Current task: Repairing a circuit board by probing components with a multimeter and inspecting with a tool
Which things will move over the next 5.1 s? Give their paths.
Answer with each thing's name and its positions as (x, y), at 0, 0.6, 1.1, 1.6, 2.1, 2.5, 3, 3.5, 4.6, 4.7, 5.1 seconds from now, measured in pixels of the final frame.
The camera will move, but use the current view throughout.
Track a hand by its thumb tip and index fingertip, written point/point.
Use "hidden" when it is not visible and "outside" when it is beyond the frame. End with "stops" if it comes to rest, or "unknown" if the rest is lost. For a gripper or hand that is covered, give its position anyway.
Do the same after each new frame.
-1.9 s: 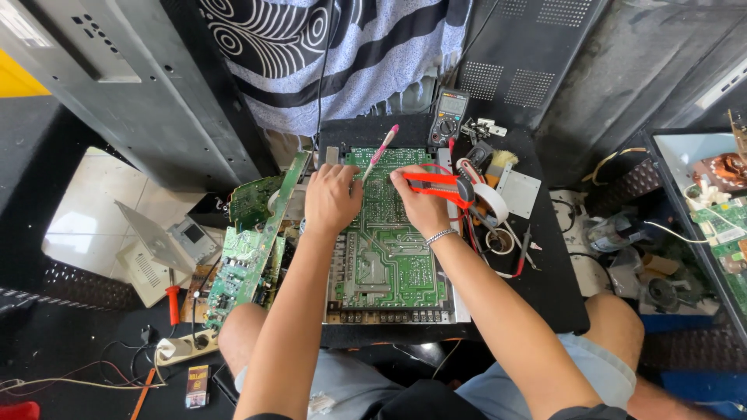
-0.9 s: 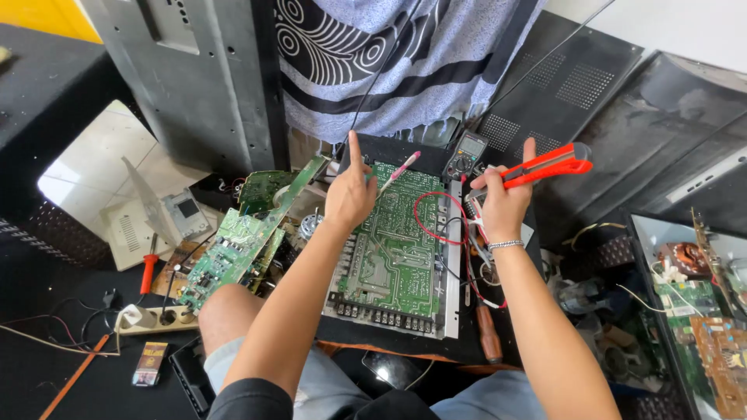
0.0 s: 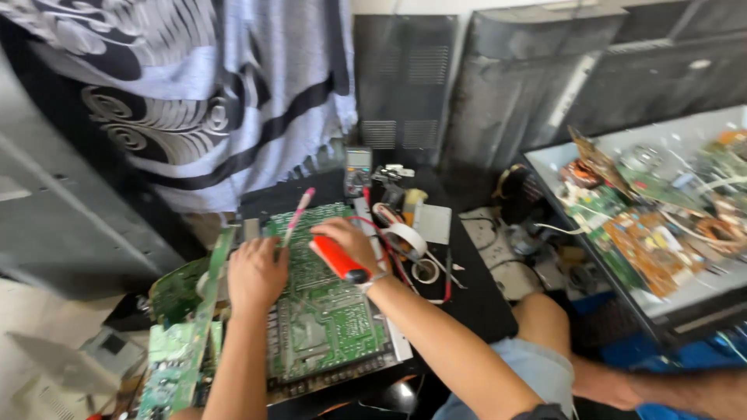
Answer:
red utility knife: (338, 259) (329, 255) (335, 249) (333, 257) (329, 259) (328, 258) (339, 245) (348, 235) (356, 232) stops
right hand: (311, 247)/(311, 228) (307, 255)/(302, 249) (306, 251)/(306, 248) (300, 257)/(296, 249) (308, 253)/(307, 246) (307, 252)/(306, 242) (308, 249)/(304, 244) (313, 247)/(309, 241) (319, 242)/(316, 238) stops

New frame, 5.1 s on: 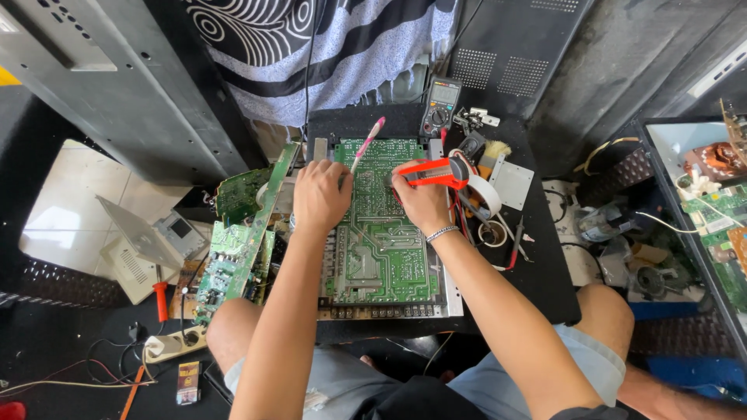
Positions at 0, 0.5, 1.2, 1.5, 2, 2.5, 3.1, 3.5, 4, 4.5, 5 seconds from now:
red utility knife: (433, 173) (434, 175) (435, 176) (428, 165) (442, 157) (445, 163) (456, 166) (458, 155) (461, 146) stops
right hand: (393, 178)/(391, 174) (397, 179)/(393, 172) (395, 181)/(391, 172) (391, 182)/(388, 173) (399, 187)/(392, 176) (407, 177)/(403, 168) (415, 166)/(414, 168) (421, 165)/(427, 174) stops

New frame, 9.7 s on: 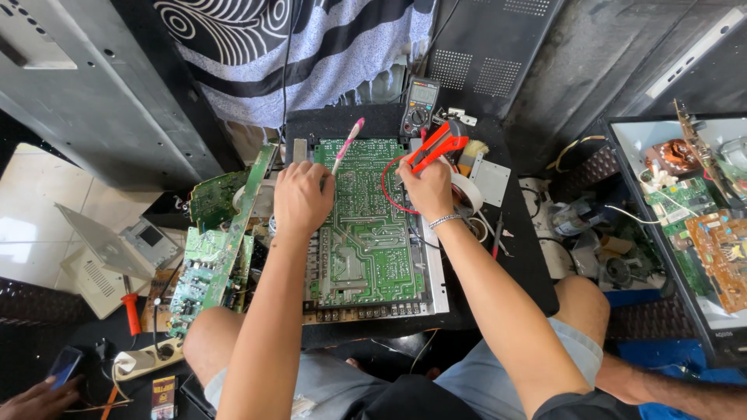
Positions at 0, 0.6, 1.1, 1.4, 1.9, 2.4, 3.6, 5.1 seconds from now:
red utility knife: (438, 146) (440, 146) (443, 144) (444, 143) (443, 146) (445, 144) (448, 135) (452, 148)
pink and white toothbrush: (347, 145) (345, 145) (346, 145) (347, 146) (348, 145) (347, 146) (349, 145) (380, 163)
left hand: (331, 179)/(325, 179) (330, 179)/(324, 180) (329, 180)/(324, 180) (329, 180)/(325, 180) (330, 179)/(325, 180) (330, 180)/(325, 180) (330, 177)/(326, 178) (352, 162)/(352, 162)
right hand: (401, 162)/(400, 166) (395, 182)/(399, 177) (394, 180)/(400, 175) (396, 178)/(401, 173) (396, 179)/(400, 174) (399, 179)/(401, 174) (411, 161)/(407, 155) (452, 152)/(450, 113)

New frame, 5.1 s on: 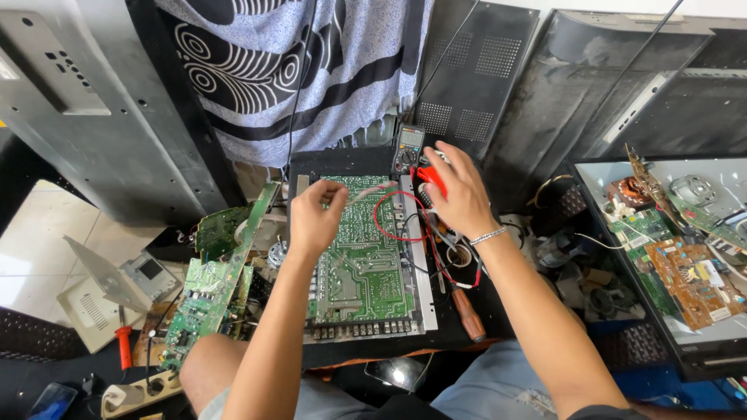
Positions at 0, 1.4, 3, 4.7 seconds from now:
pink and white toothbrush: (369, 191) (394, 204) (368, 216) (395, 175)
left hand: (344, 191)/(345, 190) (351, 226)/(335, 199) (349, 225)/(334, 202) (400, 254)/(404, 181)
right hand: (430, 182)/(426, 149) (411, 228)/(398, 215) (393, 235)/(376, 228) (514, 304)/(517, 280)

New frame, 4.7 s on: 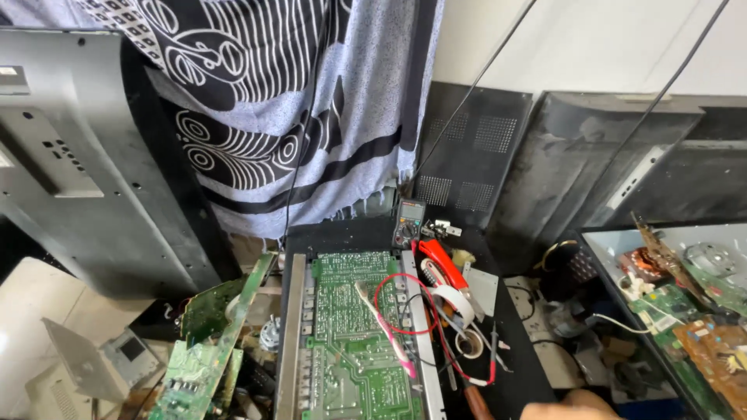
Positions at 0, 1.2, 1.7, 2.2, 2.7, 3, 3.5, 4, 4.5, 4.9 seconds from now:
pink and white toothbrush: (388, 333) (353, 320) (364, 302) (329, 307) (372, 305) (355, 345) (358, 372) (327, 359) (324, 375) (384, 347)
left hand: outside/(399, 334) (354, 331)/(318, 290) (355, 338)/(320, 299) (355, 338)/(317, 300) (343, 328)/(319, 300) (325, 327)/(318, 299) (311, 332)/(318, 300) (299, 330)/(299, 291) (298, 326)/(299, 295) (318, 324)/(304, 301)
right hand: outside/(535, 396) (376, 323)/(360, 314) (384, 313)/(369, 301) (352, 308)/(334, 300) (396, 325)/(384, 307) (388, 352)/(372, 341) (397, 391)/(380, 376) (363, 371)/(346, 356) (359, 374)/(344, 366) (406, 360)/(393, 338)

